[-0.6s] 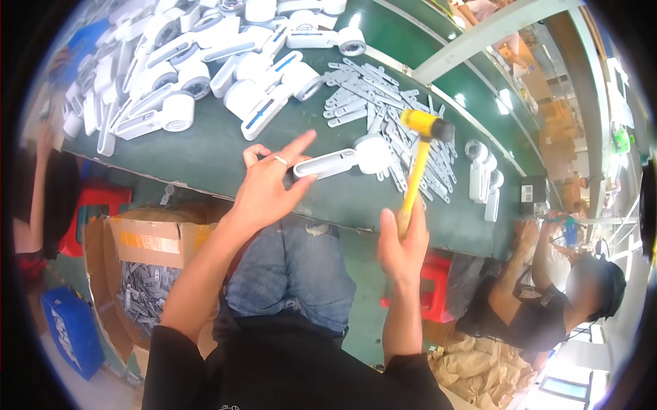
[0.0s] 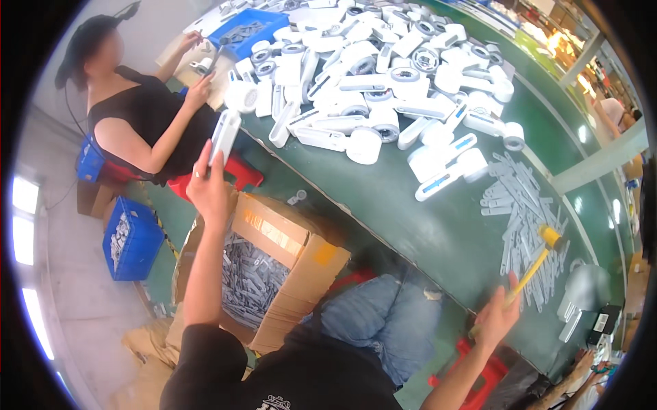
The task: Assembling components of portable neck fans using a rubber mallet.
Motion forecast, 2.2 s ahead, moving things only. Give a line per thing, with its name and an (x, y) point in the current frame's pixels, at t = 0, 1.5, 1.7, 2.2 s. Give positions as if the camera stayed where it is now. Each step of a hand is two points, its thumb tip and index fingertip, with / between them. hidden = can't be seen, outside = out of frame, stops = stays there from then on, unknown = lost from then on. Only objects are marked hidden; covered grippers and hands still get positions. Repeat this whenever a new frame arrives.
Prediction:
yellow-handled rubber mallet: (532, 270) (538, 269) (493, 252) (535, 271)
white fan housing with blue strip: hidden (492, 266) (465, 256) (473, 268)
left hand: (222, 156)/(213, 143) (405, 204)/(422, 179) (408, 205)/(422, 182) (465, 272)/(483, 260)
right hand: (501, 287)/(511, 272) (508, 304)/(520, 296) (476, 294)/(493, 280) (513, 295)/(520, 296)

